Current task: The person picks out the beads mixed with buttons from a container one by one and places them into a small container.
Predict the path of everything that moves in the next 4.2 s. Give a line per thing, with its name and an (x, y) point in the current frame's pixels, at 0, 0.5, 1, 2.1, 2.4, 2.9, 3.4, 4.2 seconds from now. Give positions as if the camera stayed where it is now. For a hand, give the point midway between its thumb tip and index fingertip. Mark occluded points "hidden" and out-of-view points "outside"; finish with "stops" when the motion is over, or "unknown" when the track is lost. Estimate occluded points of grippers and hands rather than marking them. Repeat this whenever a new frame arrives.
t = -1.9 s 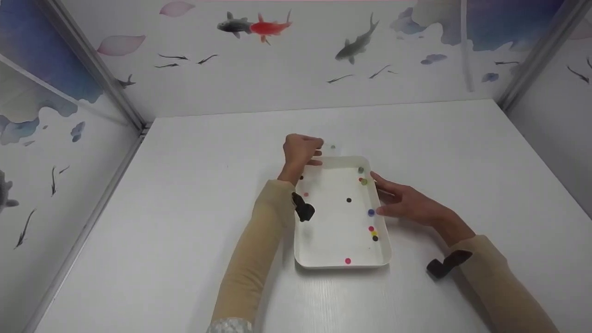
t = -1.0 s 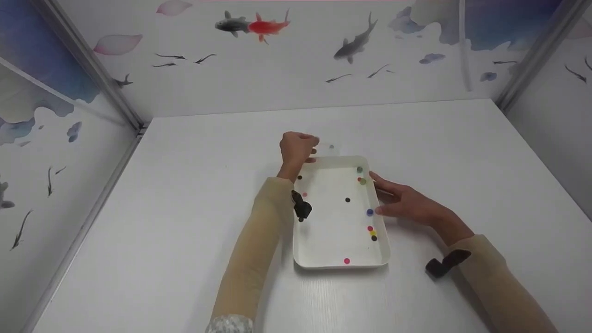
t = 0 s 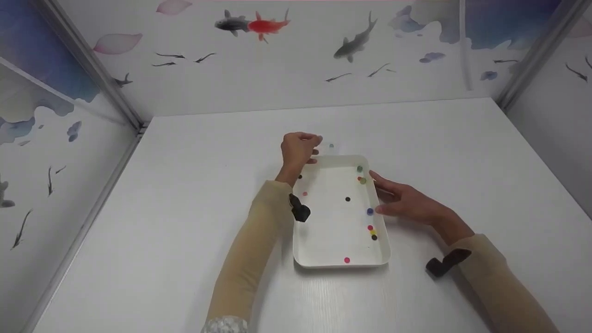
left hand: (324, 140) (333, 146) (336, 153) (351, 163) (351, 164) (355, 164) (357, 166) (361, 170)

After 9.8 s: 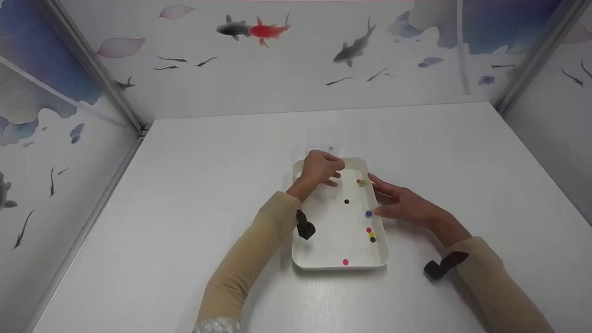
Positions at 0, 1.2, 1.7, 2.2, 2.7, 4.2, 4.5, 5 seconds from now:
left hand: (346, 166) (332, 148) (331, 145) (328, 143) (325, 142) (329, 143) (332, 147) (335, 152)

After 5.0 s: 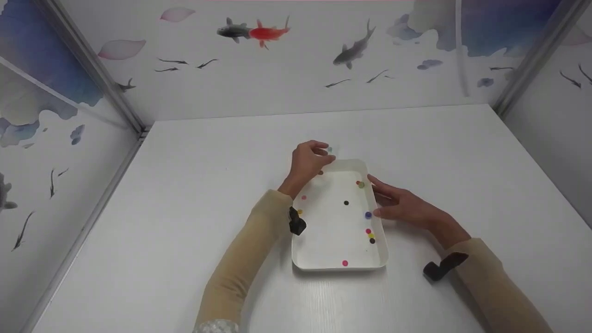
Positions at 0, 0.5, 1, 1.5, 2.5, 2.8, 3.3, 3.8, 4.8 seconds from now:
left hand: (335, 153) (344, 157) (348, 163) (353, 169) (361, 175) (362, 176) (365, 180) stops

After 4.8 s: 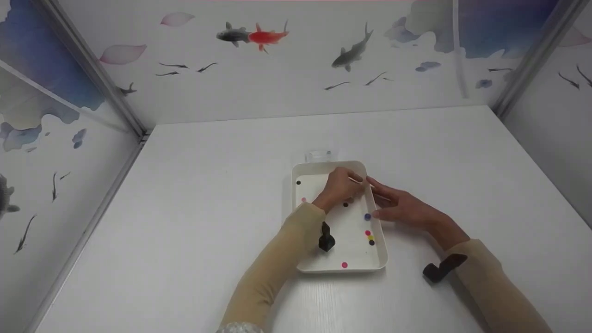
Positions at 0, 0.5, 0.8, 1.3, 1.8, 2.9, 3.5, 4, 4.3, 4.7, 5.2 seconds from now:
left hand: (367, 186) (362, 184) (359, 184) (352, 179) (346, 168) (329, 149) (324, 147) (323, 148) (323, 149) (327, 150) (335, 157)

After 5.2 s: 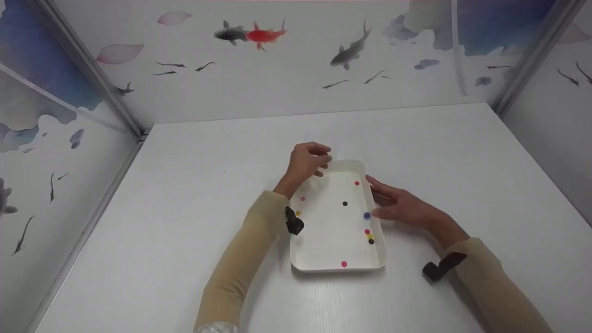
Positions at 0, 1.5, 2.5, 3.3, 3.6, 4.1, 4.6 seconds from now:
left hand: (334, 156) (365, 197) (367, 210) (371, 214) (371, 217) (369, 214) (365, 211)

